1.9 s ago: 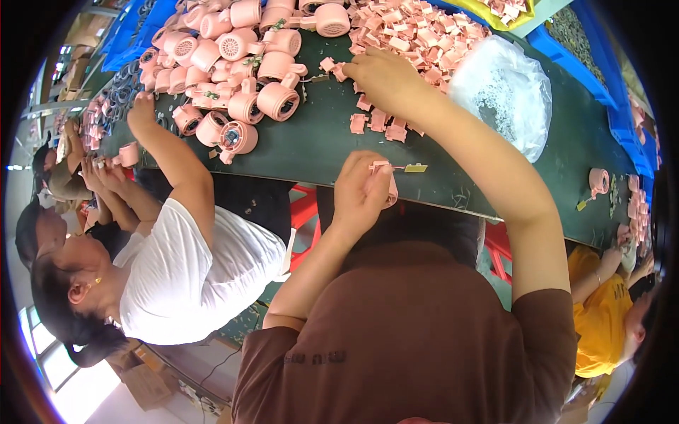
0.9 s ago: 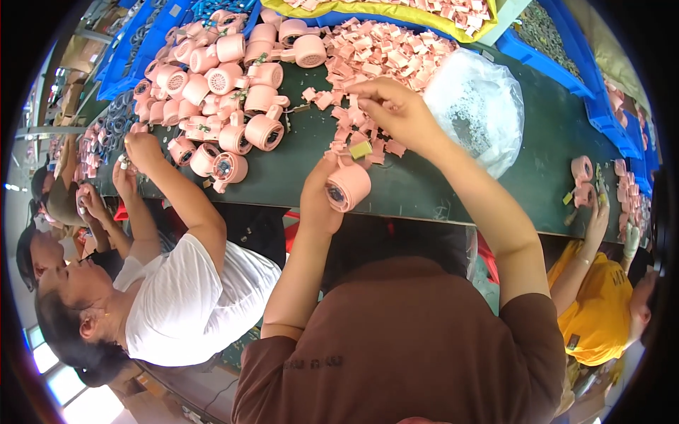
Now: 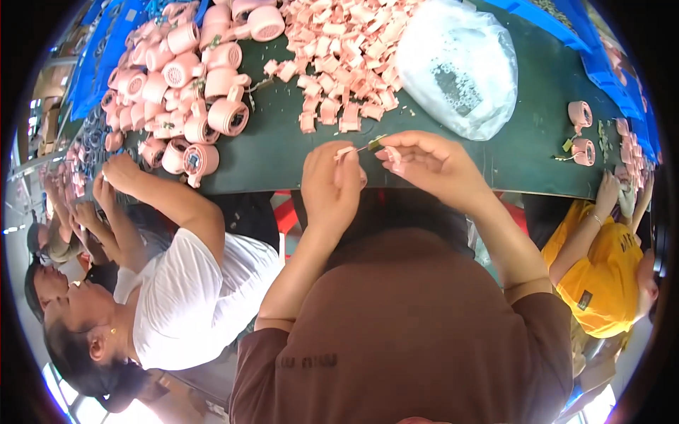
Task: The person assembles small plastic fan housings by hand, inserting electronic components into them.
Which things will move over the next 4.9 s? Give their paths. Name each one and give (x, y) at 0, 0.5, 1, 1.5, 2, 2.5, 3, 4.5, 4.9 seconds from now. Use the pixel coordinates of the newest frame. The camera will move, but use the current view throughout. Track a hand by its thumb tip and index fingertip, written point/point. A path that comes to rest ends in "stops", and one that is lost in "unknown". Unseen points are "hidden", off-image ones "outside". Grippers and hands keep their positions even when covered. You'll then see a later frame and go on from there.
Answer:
pink fan housing with wired circuit board: (346, 172) (348, 176) (352, 180) (356, 189) (357, 192) (359, 191) (358, 191) (370, 189) (370, 190)
small pink plastic clip: (390, 157) (361, 158) (360, 157) (347, 153) (349, 154) (347, 155) (349, 152) (367, 152) (372, 152)
left hand: (350, 157)/(349, 149) (352, 165)/(355, 145) (358, 167)/(359, 149) (340, 156)/(357, 150) (344, 157)/(355, 155) (348, 160)/(356, 155) (343, 154)/(358, 155) (365, 155)/(376, 157) (355, 146)/(372, 154)
right hand: (397, 164)/(382, 143) (366, 168)/(359, 148) (361, 172)/(365, 155) (374, 158)/(368, 149) (372, 161)/(369, 157) (370, 160)/(368, 157) (371, 160)/(370, 159) (392, 161)/(392, 159) (389, 162)/(391, 162)

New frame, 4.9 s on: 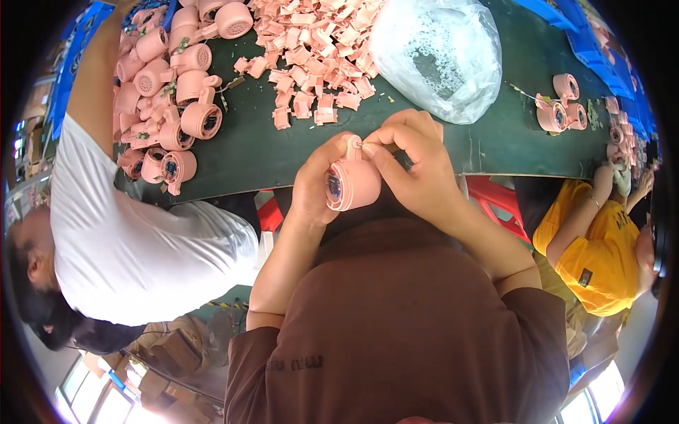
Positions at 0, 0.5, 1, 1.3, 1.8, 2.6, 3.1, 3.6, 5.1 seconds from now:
pink fan housing with wired circuit board: (353, 182) (353, 181) (350, 183) (348, 180) (348, 181) (346, 178) (356, 177) (377, 168) (372, 172)
small pink plastic clip: (353, 142) (349, 141) (350, 143) (348, 141) (349, 145) (345, 139) (353, 139) (387, 156) (385, 156)
left hand: (335, 137)/(354, 144) (333, 142)/(356, 148) (334, 138)/(357, 144) (329, 136)/(350, 142) (334, 138)/(360, 145) (328, 138)/(349, 140) (349, 143)/(362, 143) (384, 163)/(384, 151) (381, 164)/(378, 154)
right hand: (372, 151)/(373, 151) (375, 150)/(375, 145) (367, 143)/(365, 137) (368, 144)/(365, 138) (360, 141)/(358, 135) (365, 146)/(368, 143) (377, 148)/(380, 147) (432, 84)/(435, 83) (391, 153)/(383, 147)

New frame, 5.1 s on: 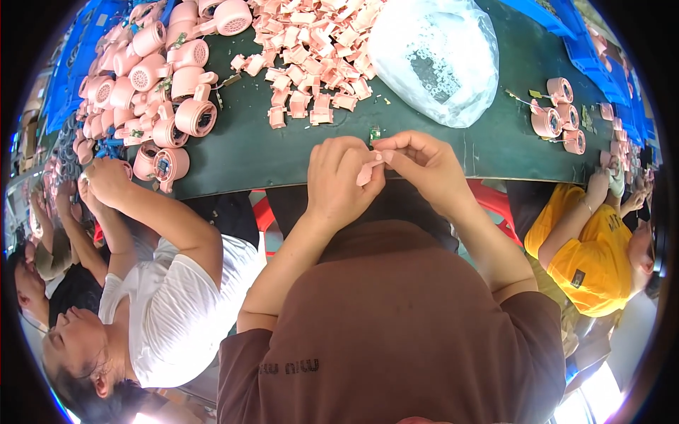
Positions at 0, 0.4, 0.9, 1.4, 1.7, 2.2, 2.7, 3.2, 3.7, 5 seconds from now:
pink fan housing with wired circuit board: (366, 173) (354, 169) (147, 119) hidden hidden hidden hidden hidden hidden hidden
pink fan housing with wired circuit board: (545, 122) (545, 122) (545, 122) (545, 122) (524, 117) (398, 127) (353, 175) (361, 160) (337, 163) (344, 182)
small pink plastic clip: (379, 157) (364, 158) hidden hidden hidden hidden hidden hidden hidden hidden
small pink plastic clip: (345, 102) (345, 102) (345, 102) (345, 102) (345, 102) (345, 102) (345, 102) (345, 102) (345, 102) (356, 132)
left hand: (375, 165)/(372, 154) (369, 173)/(364, 146) (170, 97)/(159, 103) (194, 78)/(155, 75) (301, 117)/(284, 93) (390, 170)/(369, 109) (364, 186)/(357, 152) (367, 164)/(360, 137) (345, 157)/(342, 143) (344, 157)/(346, 148)
right hand: (385, 154)/(377, 148) (381, 156)/(371, 150) (423, 124)/(412, 119) (528, 111)/(549, 101) (521, 116)/(530, 102) (401, 145)/(413, 100) (361, 172)/(357, 145) (391, 148)/(383, 147) (367, 156)/(365, 149) (361, 141)/(351, 121)

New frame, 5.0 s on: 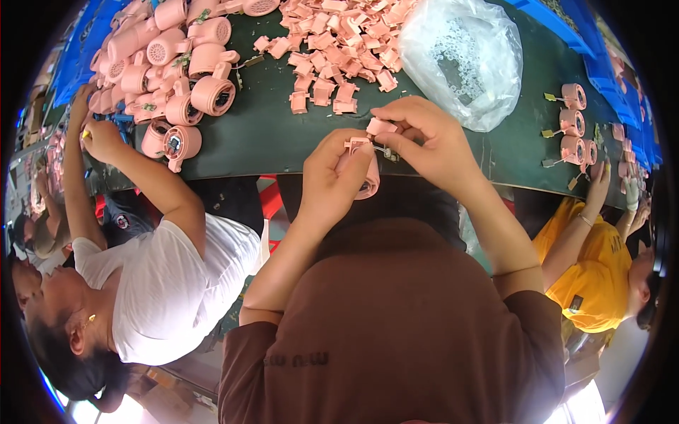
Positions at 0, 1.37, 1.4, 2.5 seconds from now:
pink fan housing with wired circuit board: (364, 176) (358, 167) (356, 166) (378, 162)
small pink plastic clip: (381, 127) (366, 151) (363, 153) (389, 148)
left hand: (365, 151)/(368, 142) (366, 159)/(368, 138) (365, 160)/(366, 138) (387, 156)/(390, 142)
right hand: (385, 137)/(376, 115) (372, 165)/(374, 144) (373, 165)/(374, 145) (468, 78)/(467, 72)

